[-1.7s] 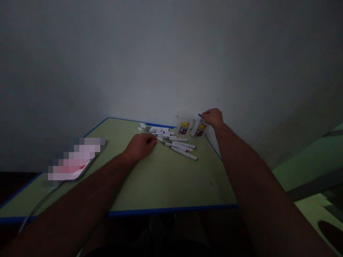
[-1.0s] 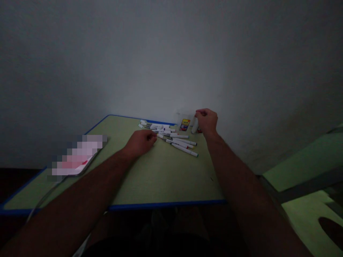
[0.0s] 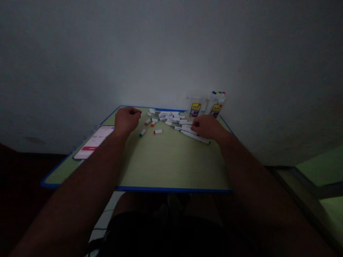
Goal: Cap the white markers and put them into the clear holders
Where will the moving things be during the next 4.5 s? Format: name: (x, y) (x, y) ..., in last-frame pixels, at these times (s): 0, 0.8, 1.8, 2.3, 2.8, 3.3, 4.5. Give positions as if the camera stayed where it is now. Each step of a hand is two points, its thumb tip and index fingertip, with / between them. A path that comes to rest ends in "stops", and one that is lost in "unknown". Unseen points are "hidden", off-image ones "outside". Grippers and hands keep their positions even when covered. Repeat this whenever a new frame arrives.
white marker with green end: (196, 137) (196, 137) (193, 137) (191, 135) (191, 128) (191, 128) (189, 122)
white cap with green tip: (143, 133) (144, 133) (148, 118) (149, 119) (150, 120) (151, 119) (156, 120)
left hand: (140, 115)/(141, 113) (148, 128)/(142, 130) (149, 116)/(151, 116) (150, 117)/(151, 116) (151, 118)/(152, 118) (152, 118)/(154, 117) (159, 121)/(158, 120)
right hand: (192, 127)/(194, 129) (192, 131)/(192, 133) (193, 136)/(191, 135) (189, 133)/(188, 132) (187, 121)/(190, 121) (187, 121)/(191, 121) (186, 119)/(187, 121)

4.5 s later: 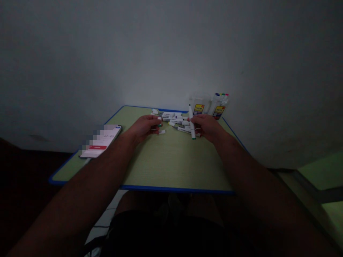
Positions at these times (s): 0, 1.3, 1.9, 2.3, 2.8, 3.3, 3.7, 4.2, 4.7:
white marker with green end: (192, 123) (185, 122) (185, 124) (184, 125) stops
right hand: (189, 120)/(190, 123) (184, 126)/(186, 124) (183, 127)/(185, 125) (182, 130)/(184, 127) (182, 132)/(184, 128) (183, 132)/(183, 129) (183, 130)/(185, 132) (183, 128)/(187, 134) (183, 127)/(185, 134)

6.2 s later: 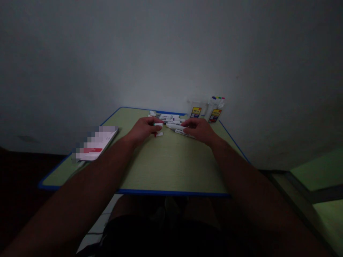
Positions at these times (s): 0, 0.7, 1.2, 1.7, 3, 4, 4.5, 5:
white marker with green end: (180, 128) (180, 124) (179, 121) (177, 122) (177, 120) (175, 121) (173, 124) (171, 123)
right hand: (183, 130)/(181, 127) (185, 128)/(186, 120) (184, 122)/(189, 118) (185, 120)/(188, 119) (189, 113)/(193, 118) (187, 117)/(191, 123) (184, 127)/(186, 133) (185, 125)/(187, 129)

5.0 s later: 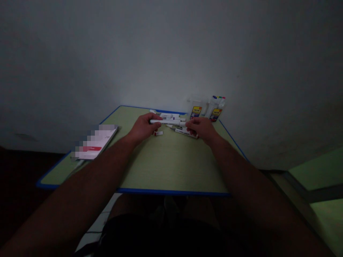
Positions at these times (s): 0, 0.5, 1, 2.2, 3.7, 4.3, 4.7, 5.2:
white marker with green end: (171, 122) (171, 123) (171, 123) (169, 120) (171, 128) (176, 121) (177, 121) (181, 117)
white cap with green tip: (153, 121) (153, 122) (154, 122) (151, 114) hidden hidden hidden hidden
left hand: (162, 125)/(162, 121) (164, 126)/(164, 122) (164, 125)/(161, 122) (162, 121)/(160, 115) (169, 132)/(170, 128) (163, 125)/(164, 121) stops
right hand: (185, 124)/(187, 128) (182, 124)/(185, 127) (183, 124)/(185, 126) (180, 130)/(182, 126) (177, 130)/(178, 127) (189, 122)/(190, 118) (190, 117)/(192, 118) (195, 113)/(197, 113)

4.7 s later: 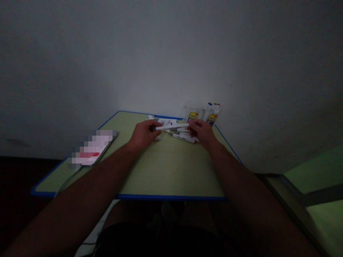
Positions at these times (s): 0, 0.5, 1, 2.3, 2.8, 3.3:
white marker with green end: (174, 126) (178, 123) (220, 99) (213, 111) stops
right hand: (187, 122)/(188, 124) (191, 119)/(193, 119) (238, 99)/(241, 100) (215, 105)/(215, 104) stops

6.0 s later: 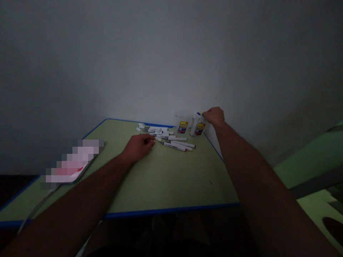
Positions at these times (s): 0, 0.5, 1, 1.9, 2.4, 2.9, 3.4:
left hand: (153, 142)/(154, 140) (150, 139)/(151, 137) (133, 133)/(136, 131) (135, 134)/(137, 132) (137, 135)/(139, 134) (144, 138)/(143, 137) (149, 144)/(147, 142)

